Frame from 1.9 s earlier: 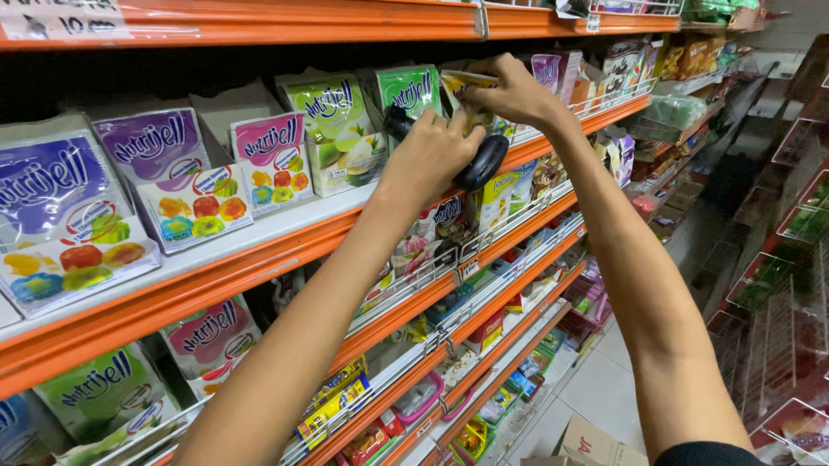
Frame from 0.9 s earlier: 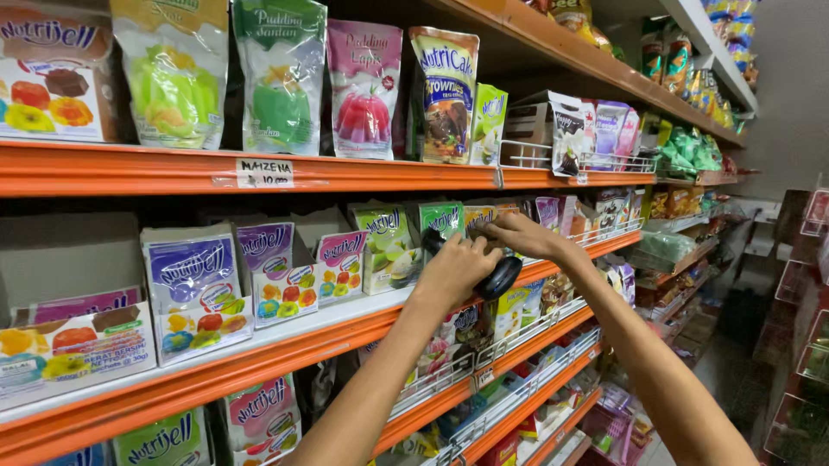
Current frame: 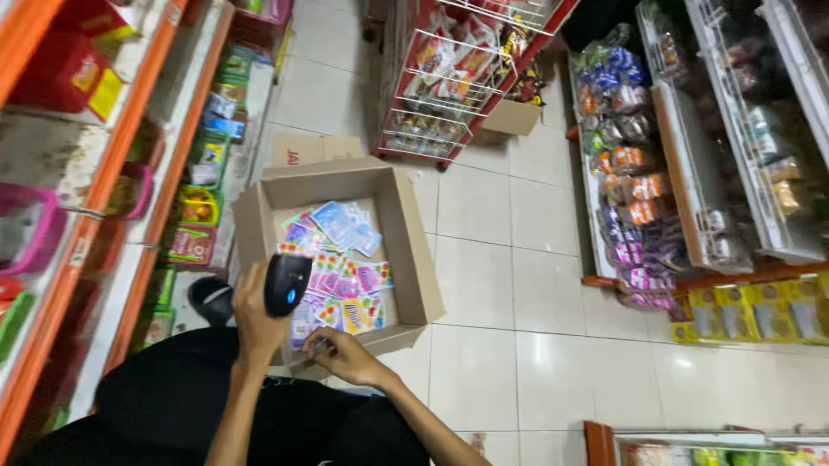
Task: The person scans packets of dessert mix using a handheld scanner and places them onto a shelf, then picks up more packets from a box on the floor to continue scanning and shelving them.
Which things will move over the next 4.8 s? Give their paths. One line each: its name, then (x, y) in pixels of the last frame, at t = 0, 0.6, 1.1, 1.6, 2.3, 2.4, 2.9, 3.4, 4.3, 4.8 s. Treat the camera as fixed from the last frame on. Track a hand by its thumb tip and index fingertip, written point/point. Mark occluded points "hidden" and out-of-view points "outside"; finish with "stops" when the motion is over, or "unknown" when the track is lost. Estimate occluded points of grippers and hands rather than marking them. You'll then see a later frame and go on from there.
black handheld barcode scanner: (286, 283) (352, 362) (353, 368) (315, 379) (287, 379) (286, 378) (228, 366) (247, 360) (122, 431) hidden
yellow Nutrijell packet: (359, 315) (341, 330) (352, 342) (358, 296) (318, 298) (318, 301) (284, 336) (310, 354) (242, 334) hidden
left hand: (292, 287)/(277, 254) (338, 364)/(340, 342) (335, 374)/(338, 349) (329, 383)/(305, 363) (305, 387)/(297, 377) (303, 382)/(290, 366) (258, 370)/(229, 366) (279, 362)/(263, 343) (158, 428)/(105, 393) unknown
right hand: (318, 351)/(313, 347) (340, 341)/(342, 298) (361, 341)/(367, 331) (347, 269)/(347, 288) (314, 279)/(299, 296) (319, 277)/(307, 296) (308, 346)/(289, 347) (320, 384)/(306, 374) (267, 335)/(252, 327) unknown

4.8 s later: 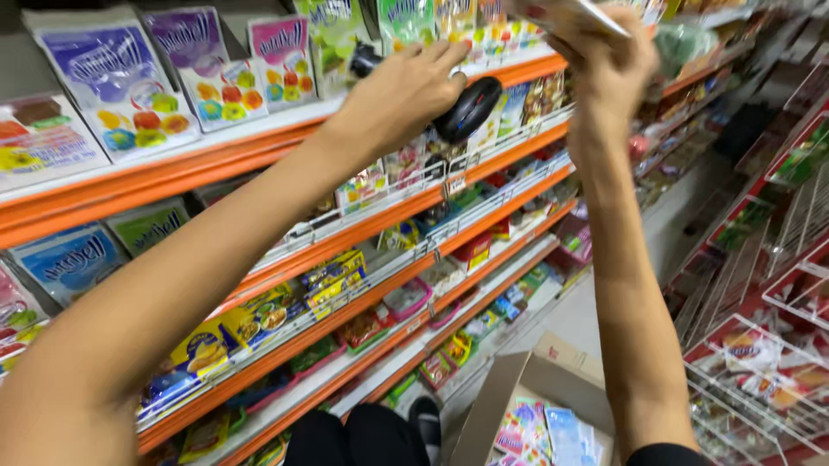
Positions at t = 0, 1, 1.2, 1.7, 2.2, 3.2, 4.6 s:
black handheld barcode scanner: (466, 109) (461, 60) (461, 60) (459, 66) (459, 61) (459, 69) outside
yellow Nutrijell packet: (576, 16) outside outside (464, 6) (462, 8) outside hidden
left hand: (425, 103)/(446, 88) (438, 47)/(447, 41) (440, 45)/(450, 40) (439, 47)/(447, 45) (437, 48)/(449, 39) (443, 46)/(456, 37) outside
right hand: (581, 26)/(586, 11) outside outside (467, 27)/outside (473, 4)/outside (465, 45)/(464, 24) outside/(542, 456)

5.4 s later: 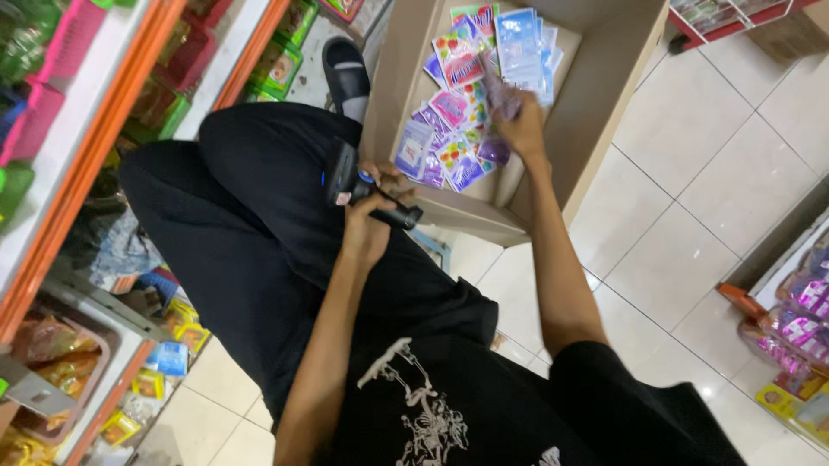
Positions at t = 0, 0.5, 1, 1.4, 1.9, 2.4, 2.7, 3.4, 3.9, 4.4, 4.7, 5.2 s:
black handheld barcode scanner: (347, 180) (353, 173) (361, 166) (360, 164) (363, 165) (359, 169) (367, 168) (369, 162) (372, 159) (386, 203) (386, 144) (397, 158)
pink and green Nutrijell packet: (477, 21) (477, 21) (477, 21) (477, 21) (477, 21) (477, 21) (477, 21) (477, 21) (477, 21) (477, 21) outside (492, 24)
light green dessert mix packet: hidden hidden hidden hidden hidden (492, 119) (488, 104) (494, 92) (512, 11) (462, 139) (448, 160) (448, 160)
bunch of light blue packets: (525, 52) (529, 25) (486, 105) (506, 127) stops
stack of pink Nutrijell packets: hidden hidden (493, 63) (486, 72) (531, 40) (541, 34) stops
pale green dessert mix packet: hidden hidden hidden hidden (513, 82) (560, 63) stops
left hand: (388, 204)/(376, 169) (391, 203)/(377, 165) (399, 203)/(395, 173) (395, 197)/(392, 162) (398, 200)/(394, 163) (397, 203)/(389, 169) (402, 205)/(397, 174) (404, 198)/(400, 164) (409, 193)/(403, 163) (410, 231)/(400, 235) (408, 172)/(401, 179) (417, 179)/(414, 183)
right hand: (494, 111)/(511, 84) (508, 42)/(568, 5) (479, 121)/(494, 90) (476, 96)/(501, 45) (548, 60)/(549, 5) (508, 120)/(498, 103) (490, 104)/(488, 87) (499, 94)/(499, 76) outside (481, 133)/(488, 116) (473, 77)/(489, 68) (497, 63)/(502, 73)

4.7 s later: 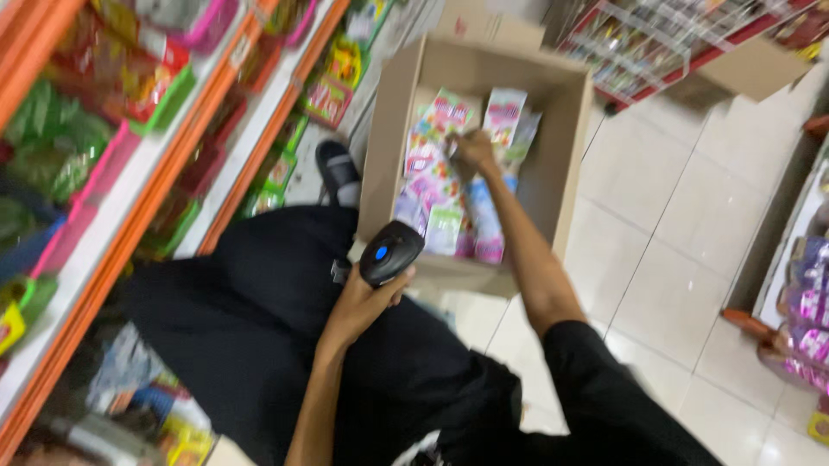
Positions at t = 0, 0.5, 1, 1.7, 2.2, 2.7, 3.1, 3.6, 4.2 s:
black handheld barcode scanner: (390, 252) (400, 256) (326, 283) (368, 354) (337, 373) outside (389, 416) (336, 337) outside
pink and green Nutrijell packet: (452, 116) (476, 141) (411, 183) (389, 292) (401, 318) (387, 429) (416, 376) (338, 309) outside
left hand: (411, 276)/(405, 282) (420, 275)/(417, 278) (368, 310)/(363, 311) (388, 377)/(373, 389) (386, 390)/(374, 376) (367, 454)/(372, 431) (390, 409)/(395, 385) (355, 331)/(355, 312) outside
right hand: (464, 179)/(478, 170) (484, 170)/(489, 177) (415, 145)/(407, 159) (377, 258)/(372, 276) (391, 279)/(382, 301) (378, 378)/(334, 398) (408, 339)/(378, 353) (352, 268)/(321, 297) outside

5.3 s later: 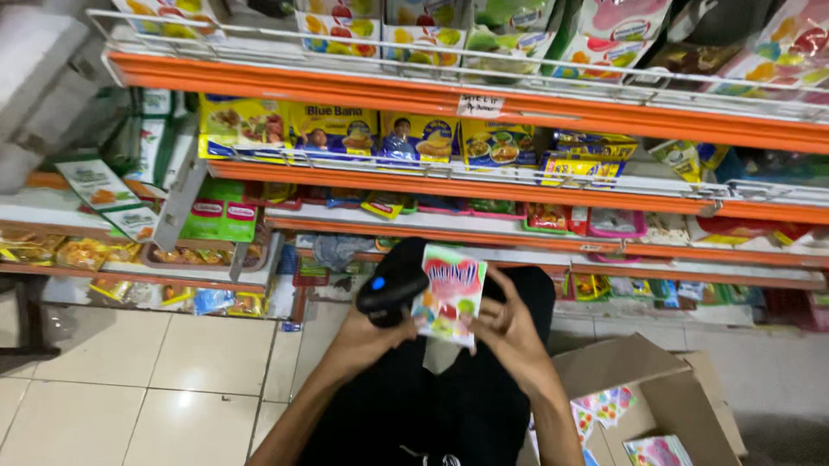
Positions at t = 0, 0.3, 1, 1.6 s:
black handheld barcode scanner: (391, 291) (432, 306) (414, 319) (411, 228)
pink and green Nutrijell packet: (449, 294) (470, 310) (458, 314) (472, 268)
left hand: (426, 333)/(412, 334) (463, 340)/(449, 330) (443, 350)/(434, 334) (431, 271)/(422, 224)
right hand: (465, 321)/(483, 265) (475, 342)/(485, 316) (463, 344)/(463, 320) (482, 283)/(482, 255)

